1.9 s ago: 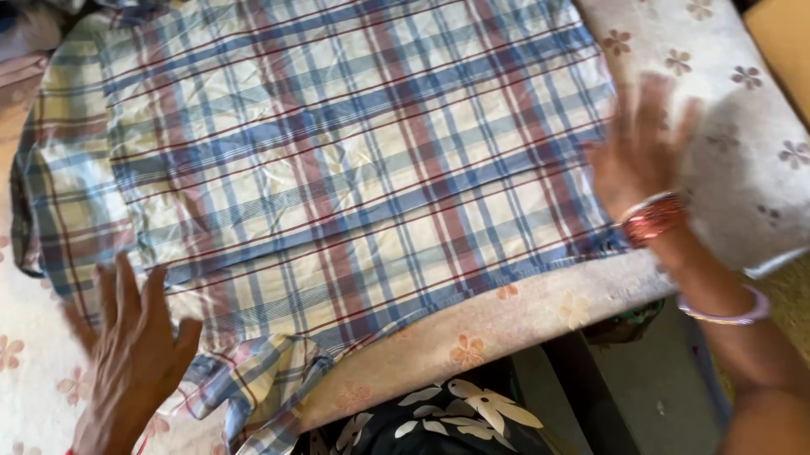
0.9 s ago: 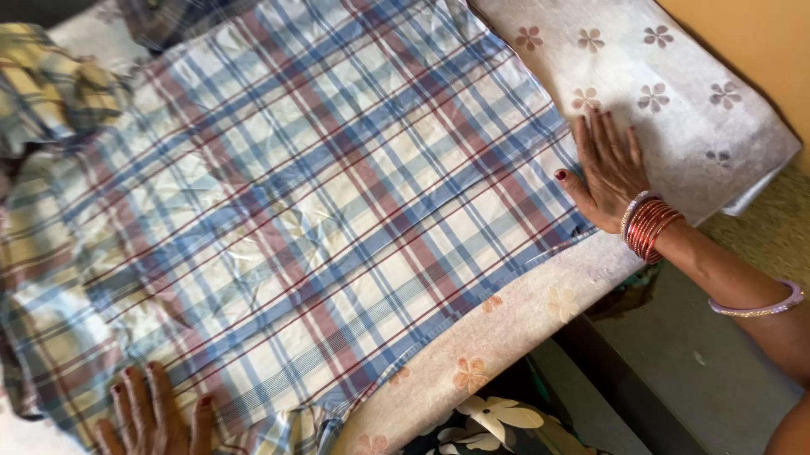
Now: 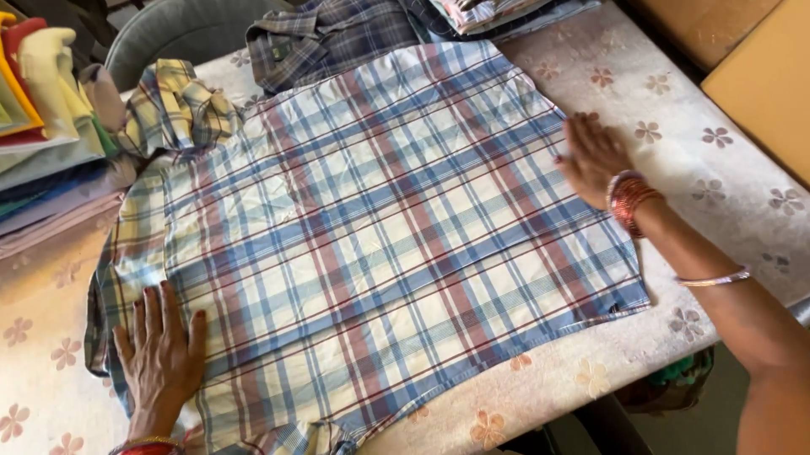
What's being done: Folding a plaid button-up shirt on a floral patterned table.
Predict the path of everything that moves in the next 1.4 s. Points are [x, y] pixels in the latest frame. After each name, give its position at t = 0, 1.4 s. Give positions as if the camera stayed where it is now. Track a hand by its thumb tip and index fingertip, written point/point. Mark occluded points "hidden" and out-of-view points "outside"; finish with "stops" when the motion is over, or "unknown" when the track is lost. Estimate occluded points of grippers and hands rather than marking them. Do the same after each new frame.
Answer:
left hand: [204, 311]/[169, 281] [132, 242]/[97, 231]

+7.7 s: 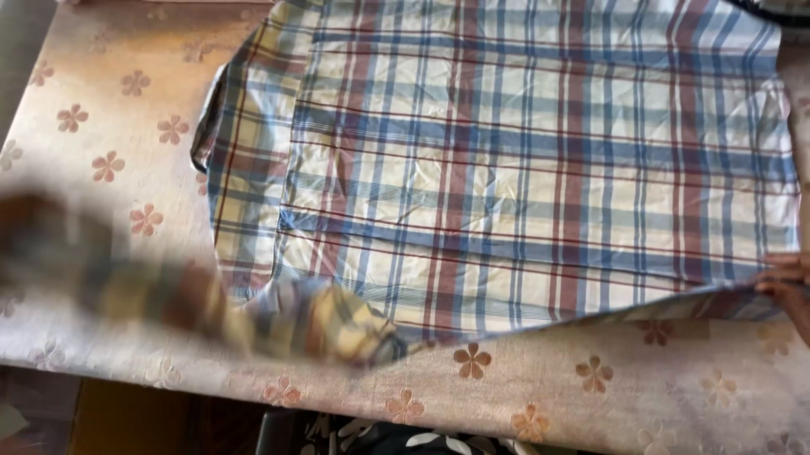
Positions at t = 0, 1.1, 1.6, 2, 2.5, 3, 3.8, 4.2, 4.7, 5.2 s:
blue, cream and red plaid shirt: [494, 164] [503, 123] [488, 103] [518, 155] [484, 183] [457, 181] [428, 183] [438, 181] [467, 173] [472, 164]
left hand: [53, 372]/[56, 342] [255, 175]/[246, 184] [235, 173]/[226, 181] [229, 216]/[228, 223] [229, 277]/[212, 262] [421, 355]/[434, 286] [276, 227]/[241, 211] [258, 209]/[249, 208] [253, 201]/[241, 211] [258, 196]/[243, 214]

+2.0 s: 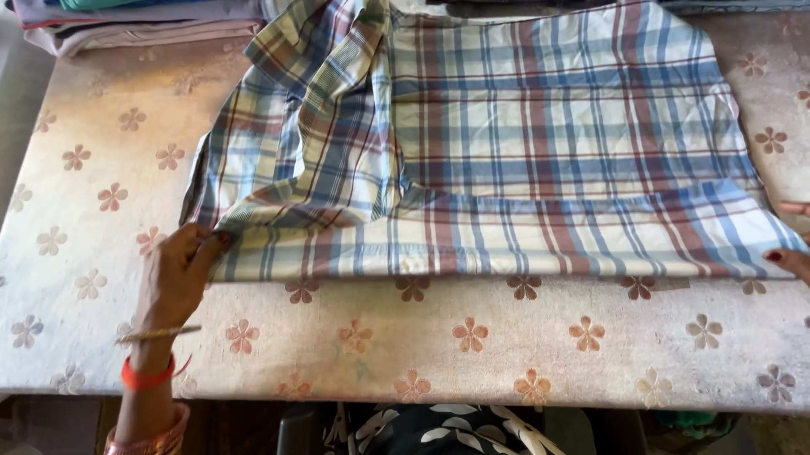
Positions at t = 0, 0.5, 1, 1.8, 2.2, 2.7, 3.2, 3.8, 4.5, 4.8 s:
blue, cream and red plaid shirt: [487, 145] [460, 176] [426, 176] [399, 181] [410, 179] [439, 168] [442, 159] [448, 157] [457, 159] [447, 166]
left hand: [216, 240]/[216, 247] [223, 299]/[205, 287] [416, 347]/[420, 280] [262, 244]/[226, 233] [243, 230]/[234, 230] [237, 222]/[226, 234] [241, 217]/[229, 235] [242, 215]/[229, 230] [261, 216]/[245, 192] [438, 287]/[453, 238]
right hand: [764, 253]/[775, 225] [721, 275]/[726, 241] [541, 315]/[522, 252] [522, 286]/[499, 233] [519, 288]/[498, 236] [508, 243]/[509, 210] [402, 239]/[407, 205] [400, 206]/[406, 207] [500, 208]/[490, 181] [647, 195]/[644, 180]

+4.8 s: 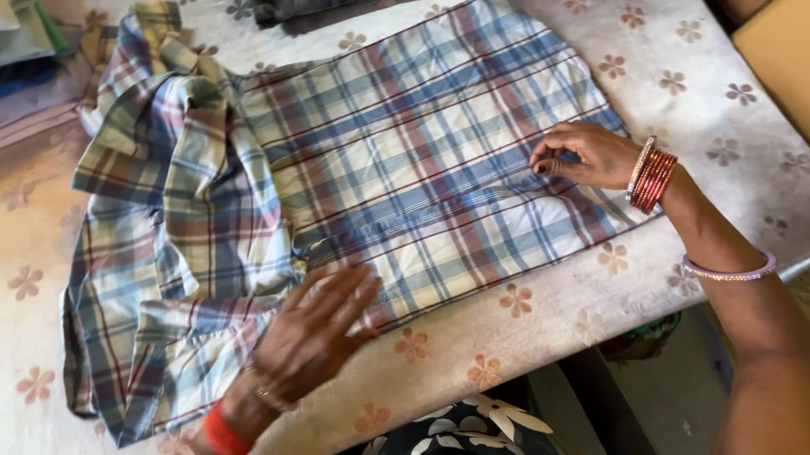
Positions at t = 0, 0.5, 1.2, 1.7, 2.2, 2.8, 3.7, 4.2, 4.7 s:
blue, cream and red plaid shirt: [354, 202] [360, 195] [364, 198] [364, 198] [364, 198] [364, 198] [350, 210] [353, 227] [349, 218]
left hand: [375, 333]/[373, 280] [422, 351]/[434, 284] [416, 306]/[428, 257] [325, 258]/[327, 214] [424, 321]/[420, 260] [187, 372]/[181, 339] [293, 319]/[324, 310] [278, 319]/[311, 312] [234, 342]/[254, 336]
right hand: [539, 177]/[534, 163] [596, 156]/[606, 148] [475, 292]/[448, 235] [591, 179]/[610, 128] [425, 296]/[409, 235] [594, 205]/[608, 158] [69, 146]/[42, 142] outside [483, 35]/[470, 17]

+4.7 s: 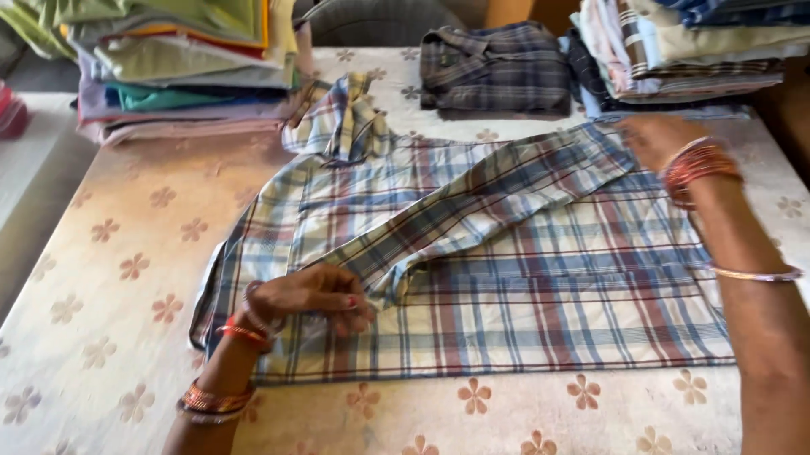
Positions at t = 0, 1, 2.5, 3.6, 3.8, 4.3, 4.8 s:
blue, cream and red plaid shirt: [456, 253] [450, 263] [467, 254] [467, 254] [467, 254] [467, 254] [482, 248]
left hand: [354, 303]/[364, 308] [311, 235]/[371, 279] [300, 315]/[312, 296] [466, 319]/[465, 255] [385, 291]/[385, 248] [441, 297]/[458, 259] [507, 334]/[523, 293]
right hand: [630, 143]/[621, 127] [706, 294]/[724, 259] [684, 318]/[671, 296] [574, 345]/[571, 284] [642, 327]/[637, 276] [619, 304]/[618, 258] [478, 233]/[476, 225]

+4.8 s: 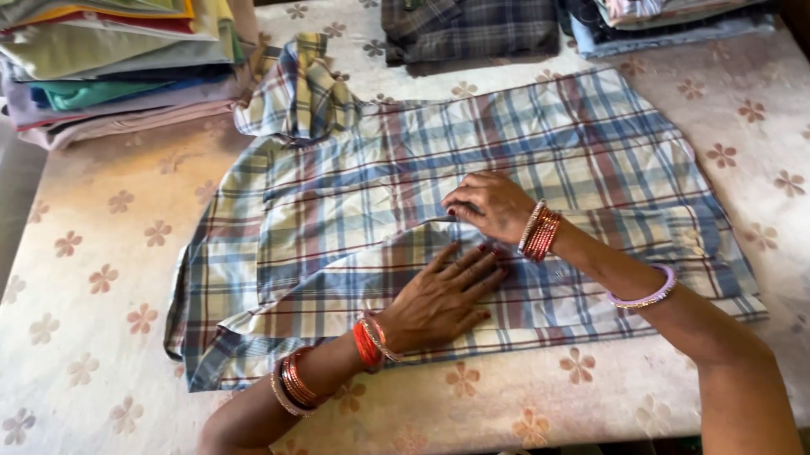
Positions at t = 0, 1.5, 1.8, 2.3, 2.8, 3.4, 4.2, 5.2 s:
blue, cream and red plaid shirt: [456, 227] [458, 228] [459, 227] [458, 232] [450, 229] [450, 229] [450, 229] [469, 242]
left hand: [491, 315]/[504, 269] [494, 313]/[499, 260] [495, 312]/[499, 261] [492, 311]/[467, 235] [435, 281]/[431, 230] [411, 283]/[410, 222] [372, 343]/[372, 300] [294, 165]/[265, 164]
right hand: [451, 210]/[448, 202] [396, 200]/[402, 207] [388, 187]/[401, 198] [456, 231]/[445, 201] [644, 267]/[652, 205] [603, 269]/[620, 204] [690, 267]/[680, 217] [583, 119]/[575, 103]

